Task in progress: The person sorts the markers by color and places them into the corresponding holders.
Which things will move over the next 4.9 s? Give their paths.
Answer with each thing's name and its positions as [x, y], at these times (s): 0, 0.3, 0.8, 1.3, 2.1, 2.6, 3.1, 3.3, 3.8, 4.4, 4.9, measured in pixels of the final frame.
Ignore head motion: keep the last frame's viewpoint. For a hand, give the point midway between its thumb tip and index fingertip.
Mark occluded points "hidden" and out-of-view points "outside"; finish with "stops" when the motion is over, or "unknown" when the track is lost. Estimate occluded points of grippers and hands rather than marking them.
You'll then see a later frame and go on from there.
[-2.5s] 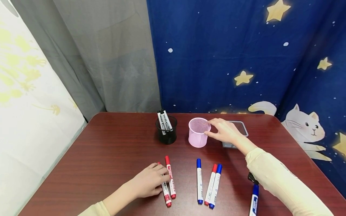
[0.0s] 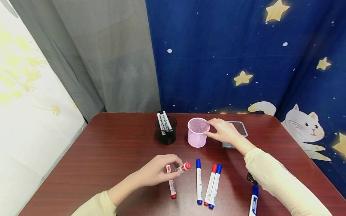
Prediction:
red-capped white marker: [181, 169] [184, 154] [185, 130] [188, 119] [193, 114] [192, 130] stops
left hand: [178, 172] [182, 155] [184, 131] [186, 119] [191, 112] [191, 116] [184, 117] [181, 121] [175, 153] [167, 180] [167, 182]

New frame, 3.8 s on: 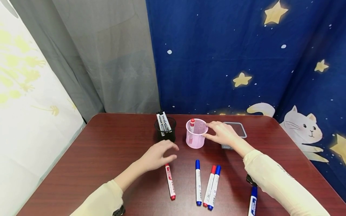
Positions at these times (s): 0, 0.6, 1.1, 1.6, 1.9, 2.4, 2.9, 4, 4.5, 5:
red-capped white marker: [169, 178] [169, 178] [169, 178] [169, 179] [170, 179] [176, 182] [181, 171] [183, 134] [185, 110] [188, 112]
left hand: [174, 154] [167, 180] [166, 182] [167, 183] [167, 183] [172, 181] [180, 173] [182, 130] [184, 105] [187, 107]

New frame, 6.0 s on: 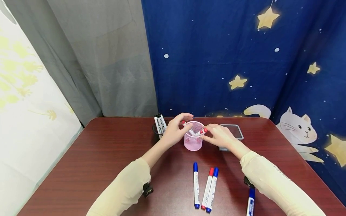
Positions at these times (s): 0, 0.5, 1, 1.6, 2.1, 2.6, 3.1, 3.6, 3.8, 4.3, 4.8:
red-capped white marker: [208, 188] [208, 188] [208, 188] [207, 188] [205, 189] [207, 199] [207, 190] [202, 179] [199, 172] [190, 152] [186, 136]
blue-capped white marker: [196, 185] [196, 185] [196, 185] [196, 185] [194, 188] [185, 186] [188, 187] [183, 186] stops
left hand: [190, 121] [204, 166] [205, 187] [204, 192] [202, 197] [204, 201] [207, 194] [202, 179] [199, 171] [189, 150] [185, 132]

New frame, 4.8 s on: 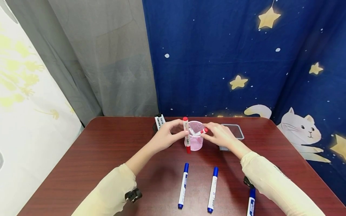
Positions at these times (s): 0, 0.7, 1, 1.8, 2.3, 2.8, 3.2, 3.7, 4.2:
red-capped white marker: [187, 135] [189, 118] [190, 116] [191, 135] stops
left hand: [186, 131] [188, 113] [189, 112] [188, 117] [185, 119] [186, 127] [187, 142] [186, 162] [182, 177]
right hand: [199, 131] [199, 131] [199, 131] [199, 131] [199, 131] [200, 131] [211, 128] [227, 130] [236, 135]

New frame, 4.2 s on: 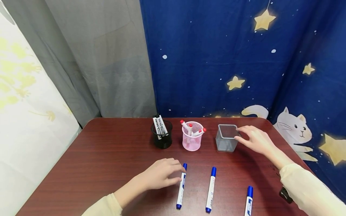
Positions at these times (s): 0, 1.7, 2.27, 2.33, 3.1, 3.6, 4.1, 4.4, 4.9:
blue-capped white marker: [182, 186] [182, 186] [182, 188] [182, 189] [192, 178] [198, 169] [207, 152] [215, 141] [218, 127]
left hand: [180, 177] [180, 190] [181, 192] [181, 192] [191, 181] [197, 170] [207, 153] [213, 141] [218, 126]

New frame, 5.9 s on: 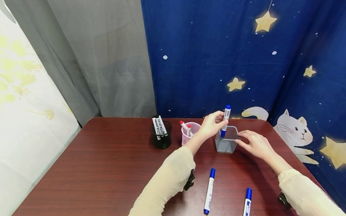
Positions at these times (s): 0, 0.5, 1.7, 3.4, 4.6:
blue-capped white marker: [225, 121] [229, 121] [221, 134] stops
blue-capped white marker: [210, 191] [210, 191] [210, 191] [210, 191] [214, 197]
left hand: [225, 119] [228, 119] [227, 129] [208, 195] [206, 192]

